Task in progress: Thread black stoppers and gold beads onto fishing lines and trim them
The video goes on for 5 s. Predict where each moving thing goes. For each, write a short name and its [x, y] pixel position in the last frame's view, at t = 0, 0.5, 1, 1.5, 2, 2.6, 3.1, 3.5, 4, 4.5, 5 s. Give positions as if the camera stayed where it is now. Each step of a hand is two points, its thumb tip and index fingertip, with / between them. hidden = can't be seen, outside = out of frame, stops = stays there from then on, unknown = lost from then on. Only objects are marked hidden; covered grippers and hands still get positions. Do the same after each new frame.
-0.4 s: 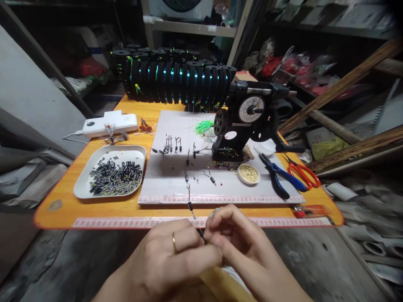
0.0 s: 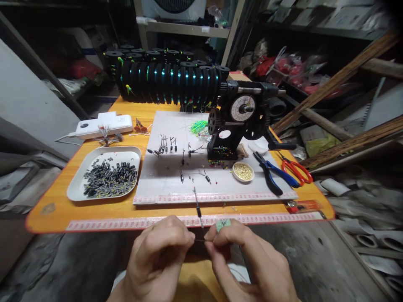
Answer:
fishing line with black stopper: [199, 212] [201, 213] [185, 203] [173, 198] [174, 189] [179, 199] [190, 196] [189, 195] [188, 195] [181, 188] [178, 185]
left hand: [182, 243]/[189, 244] [215, 243]/[239, 223] [195, 226]/[206, 232] [179, 212]/[183, 226] [181, 207]/[187, 213] [191, 221]/[201, 216] [198, 234]/[213, 212] [194, 209]/[196, 218] [193, 210]/[191, 217] [183, 201]/[192, 204] [184, 204]/[190, 209]
right hand: [219, 246]/[217, 253] [235, 237]/[240, 244] [215, 222]/[234, 208] [214, 214]/[207, 231] [217, 211]/[220, 228] [215, 223]/[219, 240] [226, 206]/[231, 207] [212, 210]/[201, 208] [202, 224]/[196, 235] [200, 197]/[195, 208] [194, 204]/[190, 212]

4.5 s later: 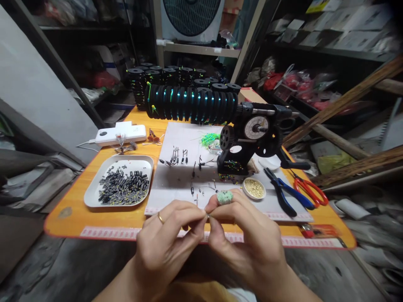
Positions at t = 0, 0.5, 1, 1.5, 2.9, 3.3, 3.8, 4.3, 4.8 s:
fishing line with black stopper: [197, 204] [194, 201] [199, 215] [187, 215] [196, 219] [193, 221] [199, 221] [199, 195] [203, 195]
left hand: [198, 218]/[209, 223] [198, 220]/[206, 227] [205, 227]/[194, 234] [196, 240]/[200, 247] [199, 237]/[197, 243] [201, 243]/[199, 252] [212, 245]/[205, 246] [206, 214]/[207, 217] [192, 209]/[197, 213]
right hand: [216, 215]/[211, 227] [209, 222]/[205, 229] [215, 232]/[203, 233] [210, 242]/[203, 243] [203, 243]/[201, 250] [203, 243]/[211, 261] [222, 246]/[209, 247] [219, 217]/[219, 223] [219, 212]/[215, 216]

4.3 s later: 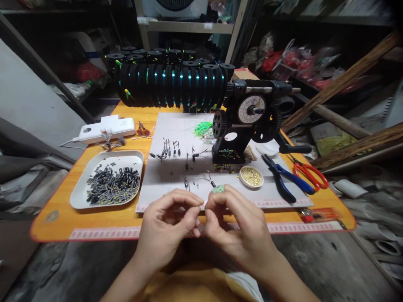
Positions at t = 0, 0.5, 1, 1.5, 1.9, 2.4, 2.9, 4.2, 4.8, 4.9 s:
fishing line with black stopper: [190, 190] [196, 189] [197, 188] [202, 189] [205, 189] [206, 190] [205, 189] [214, 214] [196, 222] [198, 223]
left hand: [198, 209]/[198, 212] [185, 203]/[190, 207] [187, 202]/[190, 207] [186, 200]/[190, 206] [184, 199]/[191, 206] [184, 202]/[190, 207] [185, 200]/[190, 206] [222, 224]/[223, 252] [220, 245]/[221, 252] [222, 243]/[221, 249]
right hand: [212, 211]/[211, 217] [214, 204]/[210, 209] [216, 205]/[213, 207] [224, 208]/[222, 209] [227, 208]/[224, 208] [227, 208]/[224, 209] [227, 206]/[224, 207] [230, 270]/[224, 281] [216, 286]/[216, 284] [212, 287]/[217, 296]

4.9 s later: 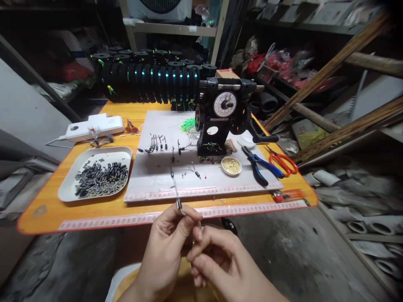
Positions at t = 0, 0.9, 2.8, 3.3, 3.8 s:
red-handled scissors: [281, 162] [301, 158] [297, 170] [281, 162] [281, 162]
left hand: [196, 214]/[197, 222] [200, 207]/[201, 217] [189, 220]/[194, 227] [184, 229]/[192, 242] [177, 234]/[183, 247]
right hand: [190, 253]/[195, 262] [295, 160]/[302, 150] [288, 173]/[291, 166] [237, 180]/[228, 171] [170, 180]/[172, 200]

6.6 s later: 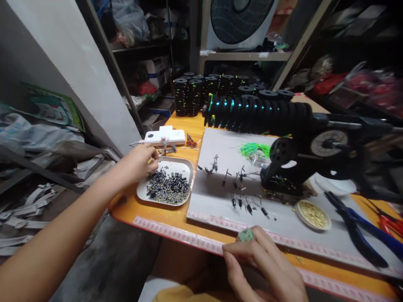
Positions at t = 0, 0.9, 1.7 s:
fishing line with black stopper: [234, 202] [243, 218] [242, 219]
left hand: [163, 159]/[161, 158] [238, 274]/[221, 271] [240, 277]/[222, 271]
right hand: [232, 251]/[228, 260] [248, 287]/outside [247, 290]/outside

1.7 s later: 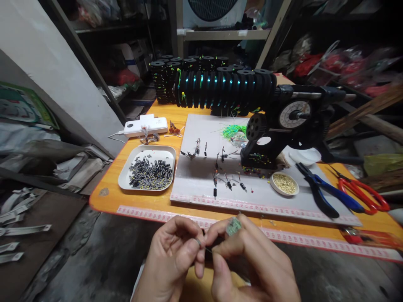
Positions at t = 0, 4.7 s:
fishing line with black stopper: [215, 192] [216, 179]
left hand: [208, 239]/[196, 239] [249, 240]/[239, 253]
right hand: [219, 251]/[218, 269] [297, 208]/[295, 219]

